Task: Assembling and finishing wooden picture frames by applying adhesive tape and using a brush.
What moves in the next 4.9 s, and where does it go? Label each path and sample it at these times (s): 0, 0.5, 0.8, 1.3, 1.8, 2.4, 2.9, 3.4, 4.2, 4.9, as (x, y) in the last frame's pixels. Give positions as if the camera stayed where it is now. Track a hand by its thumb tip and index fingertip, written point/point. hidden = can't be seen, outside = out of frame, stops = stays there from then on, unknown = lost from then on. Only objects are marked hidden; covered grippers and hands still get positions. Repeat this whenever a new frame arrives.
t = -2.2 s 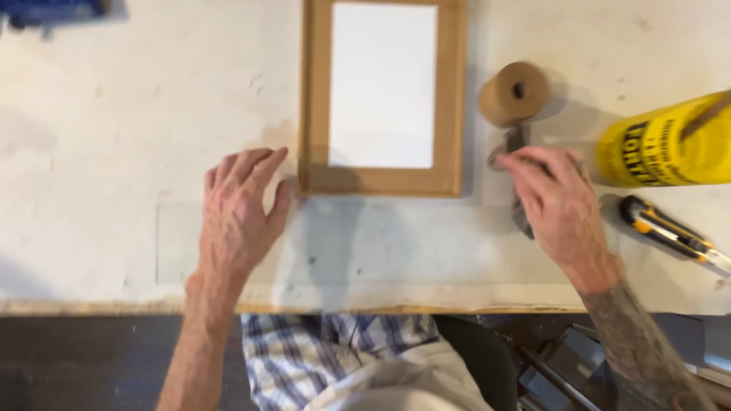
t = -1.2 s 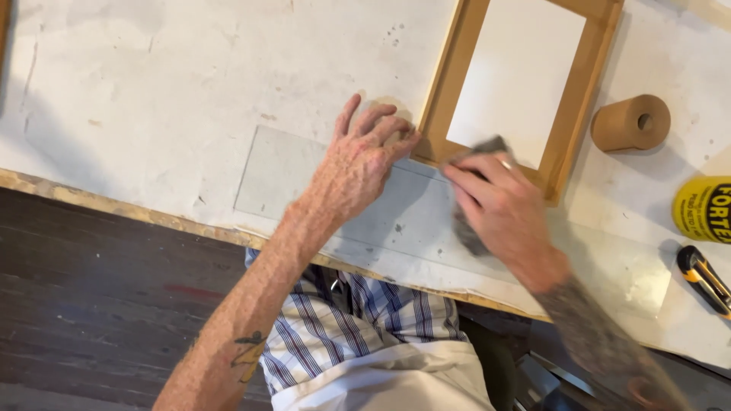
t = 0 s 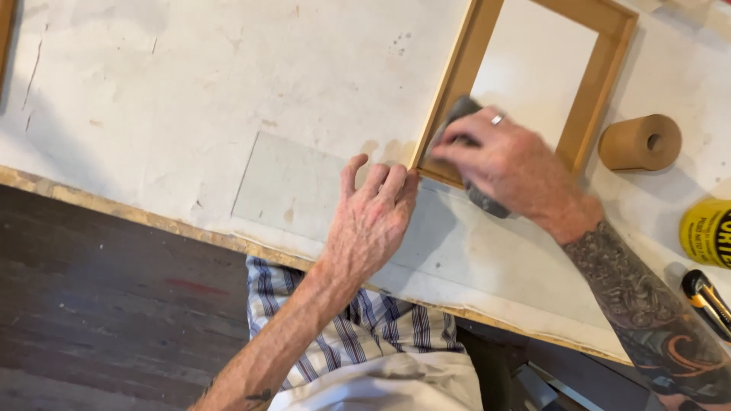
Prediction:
wooden picture frame with brown-taped back: (528, 87) (528, 87) (528, 87) (524, 95) (567, 121) (563, 166) (173, 98) (144, 43) (113, 43) (113, 43)
gray rag: (474, 148) (682, 182) (705, 160) (708, 171) stops
left hand: (397, 189)/(408, 175) (426, 202)/(420, 183) (442, 163)/(423, 127) (453, 103)/(424, 72) (367, 135)/(409, 96) (361, 194)/(346, 130) (100, 96)/(89, 79) (63, 34)/(51, 25) outside outside
right hand: (456, 167)/(438, 149) (685, 138)/(704, 95) outside (568, 151)/(616, 131) (695, 363)/outside (642, 385)/outside (239, 218)/(243, 161) (198, 132)/(192, 87) outside outside

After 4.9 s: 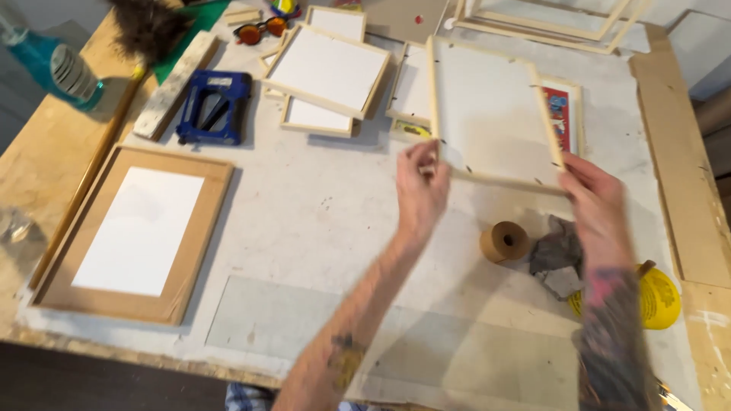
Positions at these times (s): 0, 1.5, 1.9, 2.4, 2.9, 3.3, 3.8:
pale wooden frame with white backing and black tabs: (493, 114) (389, 228) (405, 231) (401, 234) (405, 243) stops
roll of brown paper tape: (504, 242) (504, 242) (504, 242) (504, 242) (504, 242) (506, 237) (426, 256)
left hand: (441, 163)/(434, 142) (483, 308)/(430, 293) (374, 273)/(358, 248) (331, 238)/(314, 219) (504, 279)/(509, 213) (513, 256)/(509, 209) (429, 269)/(428, 238)
right hand: (557, 178)/(563, 155) (450, 182)/(434, 176) (488, 189)/(483, 168) (462, 203)/(456, 183) (565, 343)/(561, 328) outside outside

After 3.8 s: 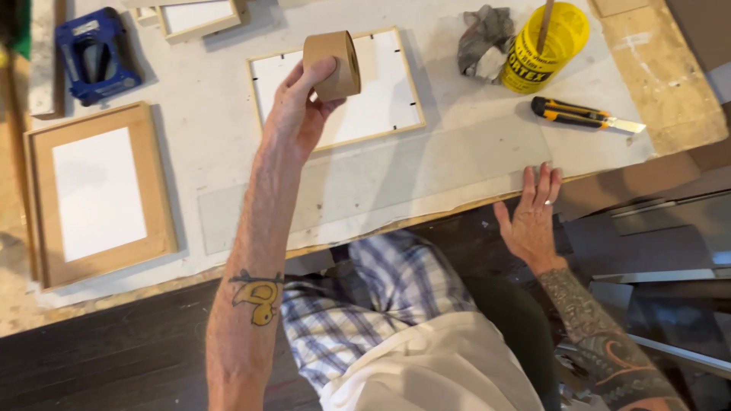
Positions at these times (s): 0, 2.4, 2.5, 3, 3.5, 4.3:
roll of brown paper tape: (332, 65) (316, 156) (300, 153) (282, 174) (357, 162) (425, 97)
left hand: (330, 64)/(330, 51) (334, 170)/(299, 137) (316, 166)/(281, 142) (295, 181)/(274, 161) (358, 163)/(339, 151) (288, 175)/(268, 146)
right hand: (495, 203)/(528, 169) (542, 289)/(545, 278) (515, 243)/(517, 232) (415, 116)/(431, 100) (359, 203)/(363, 137) (420, 108)/(433, 85)

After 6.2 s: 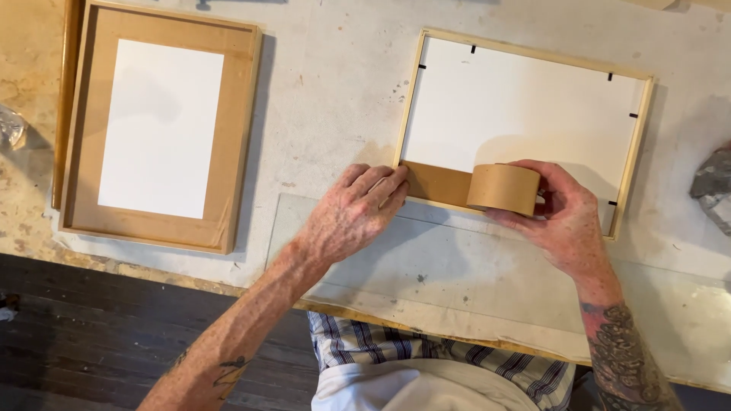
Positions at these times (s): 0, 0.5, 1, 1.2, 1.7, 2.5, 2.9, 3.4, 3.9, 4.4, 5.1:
roll of brown paper tape: (504, 190) (557, 202) (700, 241) (694, 240) (642, 239) (642, 228) (659, 236) (714, 239) (700, 236) (716, 229) (716, 229)
left hand: (388, 190)/(402, 182) (406, 197)/(411, 190) (406, 202)/(412, 193) (408, 203)/(409, 194) (409, 199)/(398, 199) (402, 199)/(395, 196) (410, 185)/(397, 183) (581, 221)/(597, 201) (669, 331)/(658, 312) (689, 322)/(672, 299) (695, 273)/(695, 258)
right hand: (493, 219)/(512, 169) (546, 232)/(560, 181) (679, 262)/(687, 213) (672, 261)/(682, 216) (613, 232)/(620, 229) (619, 216)/(618, 210) (618, 236)/(627, 211) (696, 237)/outside outside/(716, 205) (687, 321)/(707, 300) (728, 282)/(723, 268)

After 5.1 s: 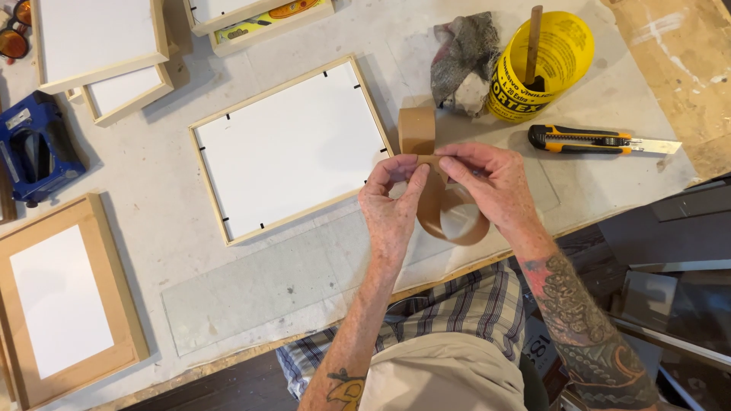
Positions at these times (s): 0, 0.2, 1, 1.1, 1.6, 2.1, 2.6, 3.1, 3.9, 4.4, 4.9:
black and orange utility knife: (598, 142) (598, 142) (598, 142) (598, 142) (598, 142) (594, 141) (720, 151) (557, 155) (509, 155) (646, 141) (608, 135)
strip of brown paper tape: hidden hidden hidden hidden hidden hidden hidden hidden hidden (433, 200) (380, 151)
left hand: (427, 167)/(417, 157) (427, 165)/(422, 155) (425, 174)/(424, 169) (425, 180)/(425, 174) (378, 174)/(383, 171) (413, 185)/(414, 179) (411, 184)/(417, 166) (407, 183)/(415, 167) (431, 182)/(425, 164) (407, 169)/(421, 146) (344, 105)/(355, 75)
right hand: (441, 160)/(441, 151) (439, 161)/(439, 152) (439, 181)/(439, 172) (437, 183)/(435, 176) (438, 185)/(439, 182) (562, 161)/(572, 120) (707, 113)/outside (531, 149)/(538, 159) (496, 143)/(492, 156) (631, 122)/(641, 131) (605, 113)/(637, 120)

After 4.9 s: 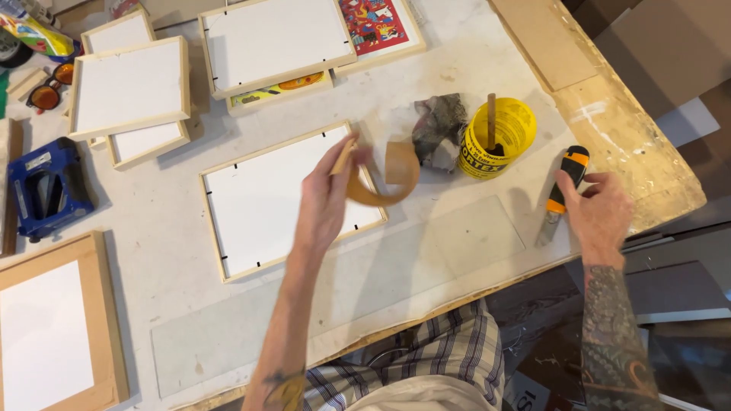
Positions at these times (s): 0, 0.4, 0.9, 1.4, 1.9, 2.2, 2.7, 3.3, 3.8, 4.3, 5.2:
strip of brown paper tape: (375, 196) (361, 311) (334, 362) (356, 296) (358, 309) (342, 387) (297, 396) (318, 296) stops
wooden-handled brush: (491, 123) (491, 123) (491, 123) (491, 123) (491, 123) (491, 123) (491, 123) (491, 123) (494, 120) (518, 146) (558, 110)
left hand: (347, 159)/(356, 137) (333, 250)/(360, 245) (291, 289)/(303, 279) (267, 279)/(262, 266) outside (271, 330)/(273, 314) (198, 376)/(200, 365) (249, 346)/(249, 323) (519, 183)/(465, 102) (514, 190)/(503, 122) (525, 170)/(486, 110)
right hand: (558, 174)/(585, 181) (379, 247)/(375, 231) (304, 312)/(299, 300) (380, 326)/(381, 319) (365, 252)/(364, 234) (299, 340)/(292, 325) outside (380, 280)/(369, 261) (475, 125)/(500, 115) (508, 143)/(527, 152) (582, 114)/(586, 86)

